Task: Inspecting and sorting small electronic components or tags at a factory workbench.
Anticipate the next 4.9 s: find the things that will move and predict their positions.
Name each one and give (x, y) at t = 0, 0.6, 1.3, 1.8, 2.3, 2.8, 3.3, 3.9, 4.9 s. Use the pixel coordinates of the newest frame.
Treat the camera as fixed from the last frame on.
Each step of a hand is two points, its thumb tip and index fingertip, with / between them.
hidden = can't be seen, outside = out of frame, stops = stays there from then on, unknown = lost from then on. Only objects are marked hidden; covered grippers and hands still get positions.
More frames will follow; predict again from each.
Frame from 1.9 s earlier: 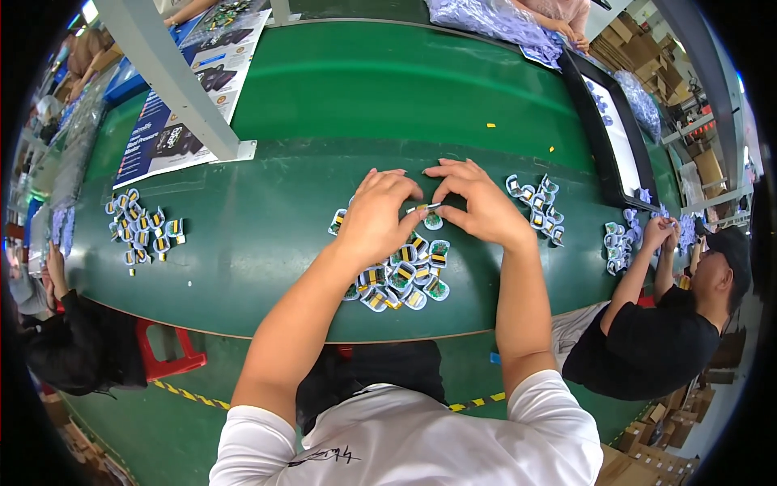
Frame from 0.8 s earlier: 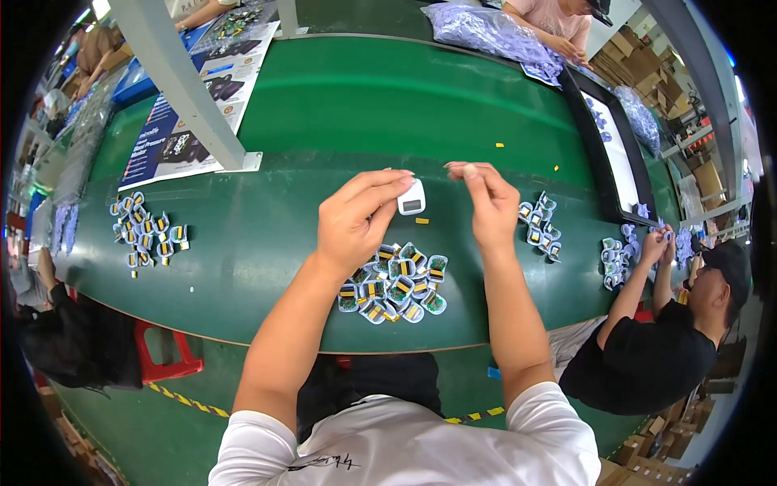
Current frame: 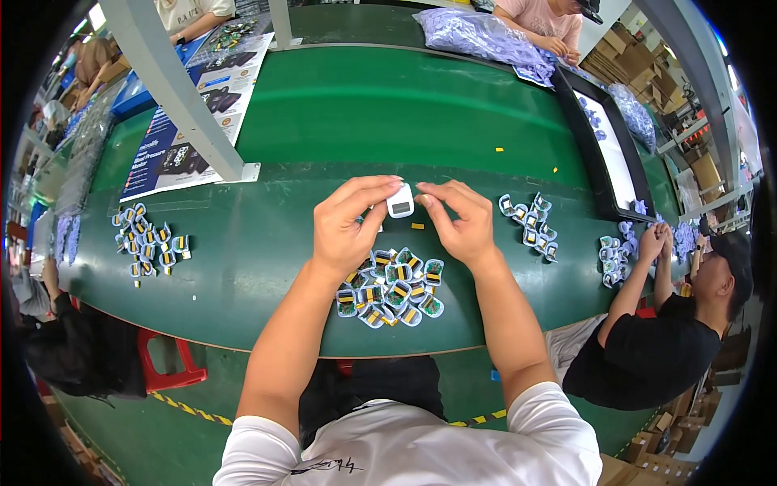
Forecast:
small white device casing with green circuit board: (399, 200) (394, 188) (396, 196) (416, 215) (418, 217) (408, 215) (385, 184) (382, 183) (395, 200)
small yellow backing strip: hidden hidden (395, 189) hidden hidden hidden (446, 199) (516, 118) (516, 118)
left hand: (383, 201)/(396, 188) (386, 198)/(392, 184) (391, 198)/(395, 203) (399, 212)/(401, 205) (400, 216)/(402, 213) (396, 215)/(398, 210) (374, 184)/(375, 182) (372, 184)/(373, 181) (389, 194)/(392, 187)
right hand: (429, 196)/(424, 185) (417, 216)/(412, 194) (410, 214)/(405, 189) (418, 205)/(416, 201) (419, 209)/(416, 205) (416, 215)/(415, 206) (440, 204)/(441, 207) (456, 146)/(451, 138) (408, 196)/(407, 189)

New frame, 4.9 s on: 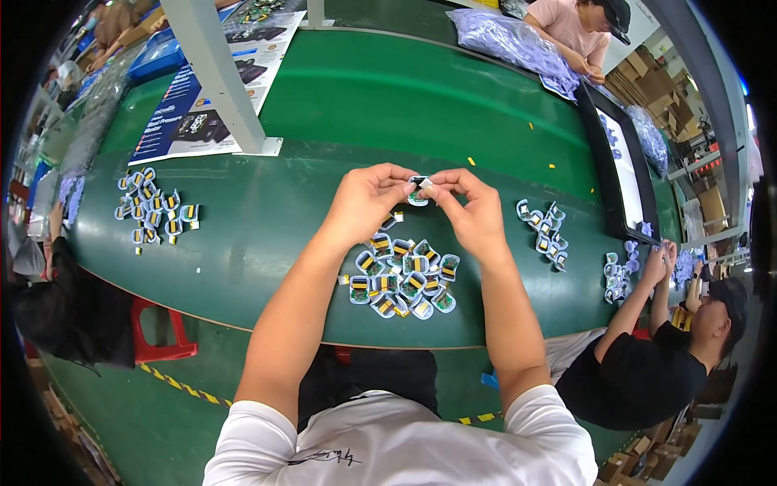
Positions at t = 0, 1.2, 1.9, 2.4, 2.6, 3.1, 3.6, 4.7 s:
small white device casing with green circuit board: (419, 191) (419, 189) (486, 194) (524, 212) stops
left hand: (411, 185)/(414, 178) (409, 185)/(415, 176) (396, 165)/(401, 155) (496, 127)/(502, 122) (548, 80)/(544, 79) (481, 128)/(480, 112) (544, 153)/(536, 136) (583, 155)/(564, 128)
right hand: (431, 189)/(430, 182) (421, 206)/(425, 191) (478, 205)/(488, 180) (344, 359)/(335, 349) (249, 427)/(237, 416) (221, 393)/(202, 384) (259, 466)/(241, 472) outside/(235, 471)

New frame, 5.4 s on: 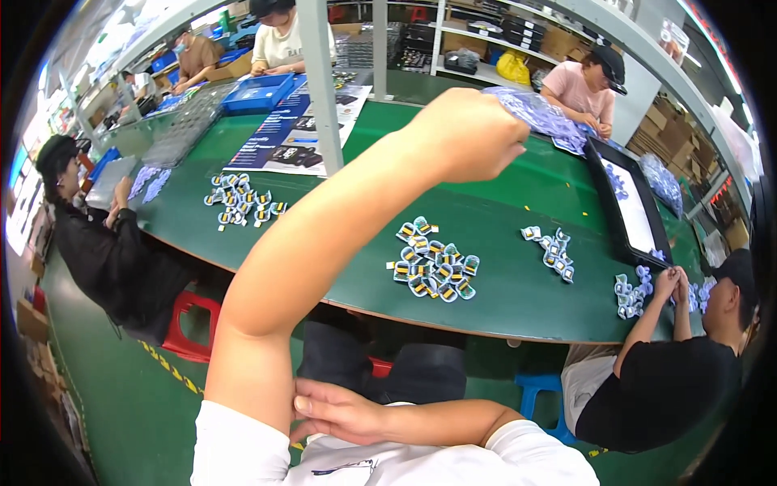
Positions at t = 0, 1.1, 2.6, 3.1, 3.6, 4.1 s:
left hand: (511, 154)/(503, 146) (510, 168)/(497, 160) (337, 392)/(338, 387) (303, 438)/(301, 424) (301, 434)/(293, 420) (307, 423)/(304, 414)
right hand: (296, 400)/(267, 405) (293, 394)/(265, 388) (489, 205)/(480, 208) (476, 204)/(472, 207) (470, 206)/(469, 209) (463, 212)/(464, 215)

